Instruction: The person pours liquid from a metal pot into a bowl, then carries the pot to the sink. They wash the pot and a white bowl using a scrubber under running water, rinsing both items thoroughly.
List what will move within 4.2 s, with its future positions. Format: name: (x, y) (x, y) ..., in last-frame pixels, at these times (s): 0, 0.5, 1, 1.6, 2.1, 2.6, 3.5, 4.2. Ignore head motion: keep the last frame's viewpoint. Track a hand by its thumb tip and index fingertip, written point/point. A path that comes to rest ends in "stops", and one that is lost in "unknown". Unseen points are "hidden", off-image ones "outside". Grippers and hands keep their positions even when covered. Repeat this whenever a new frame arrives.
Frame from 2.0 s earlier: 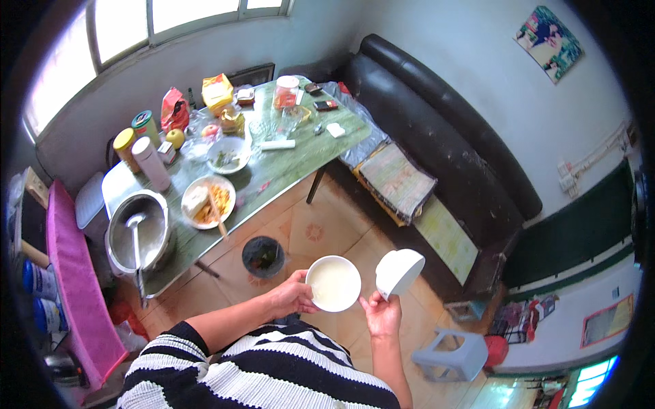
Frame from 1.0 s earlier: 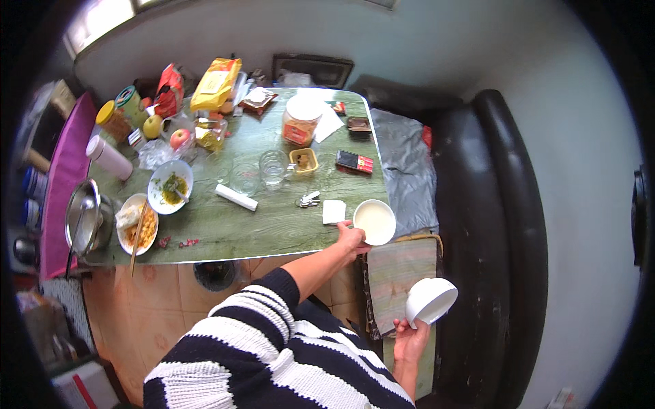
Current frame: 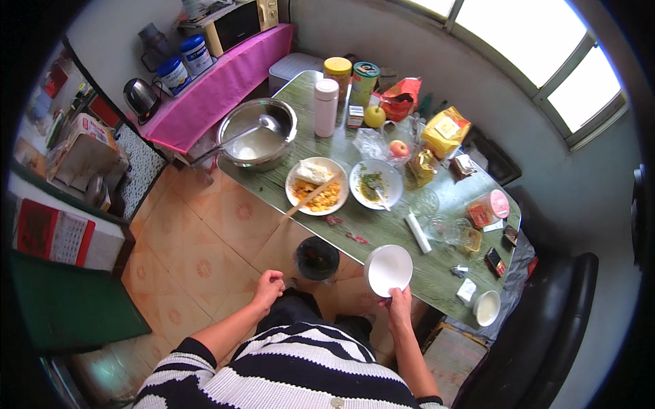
small white bowl: (389, 271) (370, 239) (366, 233) stops
stainless steel pot: (257, 134) (257, 134) (257, 134) (254, 136) (241, 156) (295, 215) (348, 204) (358, 204)
metal ladle: (235, 138) (235, 138) (235, 138) (273, 158) (261, 183) (350, 217) (380, 228) (383, 230)
left hand: (283, 281)/(283, 276) (224, 230)/(226, 226) (215, 135)/(218, 136) (223, 138)/(224, 135) (203, 155)/(202, 156) (247, 214)/(242, 215) (337, 196)/(318, 195) (351, 198)/(335, 197)
right hand: (392, 290)/(392, 279) (372, 259)/(374, 252) (233, 192)/(240, 196) (251, 175)/(261, 173) (287, 227)/(292, 209) (376, 284)/(374, 270) (383, 287)/(382, 281) (384, 288)/(381, 283)

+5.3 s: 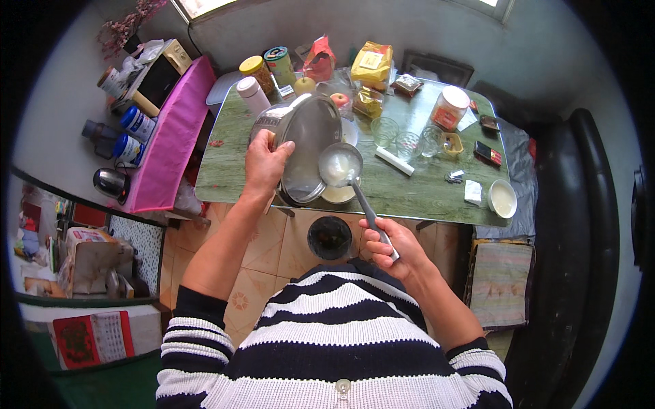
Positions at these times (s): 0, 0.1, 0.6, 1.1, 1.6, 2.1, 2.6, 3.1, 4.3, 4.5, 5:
stainless steel pot: (302, 149) (298, 149) (288, 154) (288, 154) (295, 162) (291, 168) (300, 161) (302, 166) (318, 153) stops
metal ladle: (357, 190) (358, 191) (362, 195) (369, 192) (305, 171) (321, 135) (316, 147) (352, 128) (339, 192) (335, 195) (350, 185)
left hand: (292, 144)/(276, 152) (287, 145)/(272, 152) (272, 148)/(257, 156) (268, 148)/(256, 152) (263, 151)/(254, 151) (262, 158)/(252, 157) (266, 149)/(257, 150) (271, 157)/(261, 155) (309, 158)/(293, 159) (306, 153)/(289, 156) (302, 152)/(286, 155)
right hand: (378, 220)/(367, 225) (379, 222)/(369, 226) (375, 227)/(366, 231) (382, 242)/(378, 239) (362, 208)/(354, 188) (382, 119)/(361, 113) (381, 132)/(357, 126) (393, 114)/(376, 109) (372, 225)/(372, 208) (370, 231)/(370, 215) (379, 228)/(380, 212)

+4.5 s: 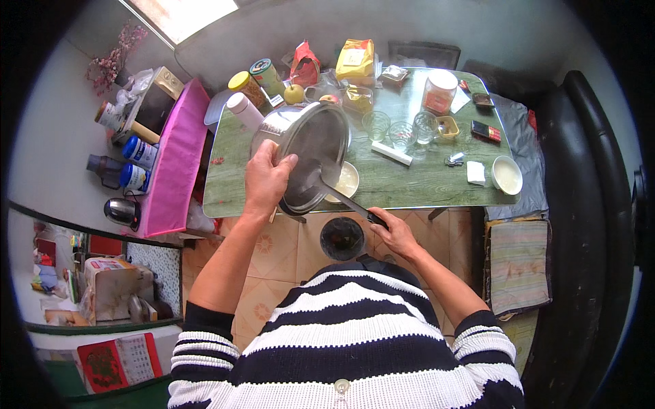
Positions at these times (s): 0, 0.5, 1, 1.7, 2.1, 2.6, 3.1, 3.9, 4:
metal ladle: (336, 194) (348, 183) (336, 196) (338, 197) (349, 198) (367, 202) (326, 191) (349, 176) (351, 179)
left hand: (294, 158)/(278, 162) (291, 157)/(275, 163) (280, 154)/(271, 159) (282, 154)/(271, 159) (286, 154)/(275, 158) (292, 155)/(279, 158) (282, 152)/(272, 156) (284, 151)/(274, 154) (290, 149)/(281, 150)
right hand: (374, 226)/(373, 210) (383, 222)/(382, 206) (375, 225)/(371, 208) (372, 232)/(370, 213) (387, 233)/(385, 214) (408, 240)/(409, 221) (367, 223)/(360, 208) (383, 213)/(384, 195) (382, 215)/(382, 198)

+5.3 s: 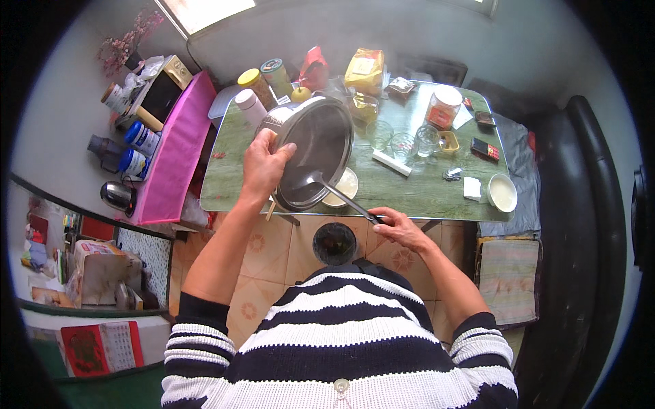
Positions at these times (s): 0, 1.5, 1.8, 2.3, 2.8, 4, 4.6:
stainless steel pot: (309, 152) (298, 150) (290, 149) (280, 145) (265, 137) (201, 288) (155, 305)
metal ladle: (338, 193) (377, 192) (386, 190) (386, 194) (386, 175) (240, 309) (240, 309)
left hand: (294, 147)/(279, 151) (281, 144)/(271, 147) (270, 142)/(260, 146) (249, 141)/(239, 150) (226, 149)/(223, 151) (201, 324)/(201, 318) (158, 335)/(159, 329)
right hand: (377, 229)/(371, 215) (424, 227)/(421, 209) (424, 233)/(420, 219) (415, 237)/(409, 228) (417, 228)/(407, 218) (306, 245)/(305, 249) (199, 284)/(204, 286)

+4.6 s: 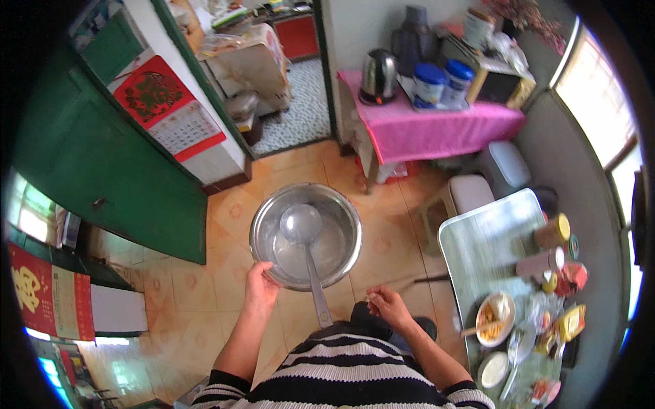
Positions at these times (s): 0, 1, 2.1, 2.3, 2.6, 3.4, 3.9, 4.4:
stainless steel pot: (306, 236) (261, 92) (265, 56) (259, 55) (257, 54) stops
metal ladle: (310, 261) (306, 152) (282, 122) (304, 123) (288, 103) (288, 103) (295, 108) (314, 110)
left hand: (269, 262)/(274, 253) (243, 109)/(241, 107) (251, 68)/(247, 68) (244, 69)/(240, 68) (240, 67)/(238, 66) (235, 63)/(233, 62) stops
right hand: (373, 294)/(369, 295) (279, 101)/(278, 104) (262, 60)/(263, 62) (280, 61)/(279, 62) (277, 58)/(276, 51) (282, 61)/(277, 52) (286, 65)/(282, 57) (299, 67)/(296, 60)

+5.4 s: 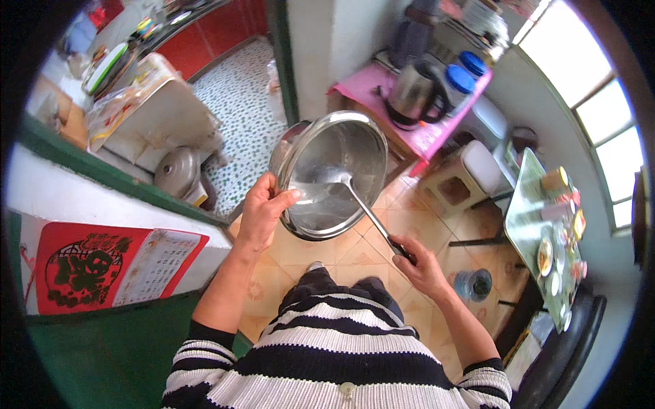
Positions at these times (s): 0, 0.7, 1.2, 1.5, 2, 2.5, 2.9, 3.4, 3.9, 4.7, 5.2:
stainless steel pot: (330, 175) (552, 295) (580, 277) (585, 262) (586, 276) (583, 282) (583, 281) (585, 280) (584, 279) (569, 243) (340, 252)
metal ladle: (360, 202) (530, 308) (556, 291) (567, 283) (569, 302) (568, 294) (562, 303) (561, 311) (561, 308) (573, 256) (412, 255)
left hand: (298, 192)/(282, 196) (548, 287)/(546, 282) (580, 270)/(579, 266) (585, 256)/(583, 253) (585, 275)/(584, 271) (583, 282)/(581, 278) (583, 280)/(582, 277) (584, 281)/(583, 276) (583, 279)/(582, 275) (556, 251)/(553, 245) (323, 297)/(313, 293)
right hand: (397, 259)/(394, 241) (519, 347)/(528, 335) (545, 325)/(552, 315) (558, 314)/(565, 304) (560, 330)/(566, 323) (560, 319)/(565, 312) (553, 328)/(559, 321) (551, 338)/(559, 331) (552, 336)/(558, 329) (575, 290)/(570, 283) (469, 264)/(449, 267)

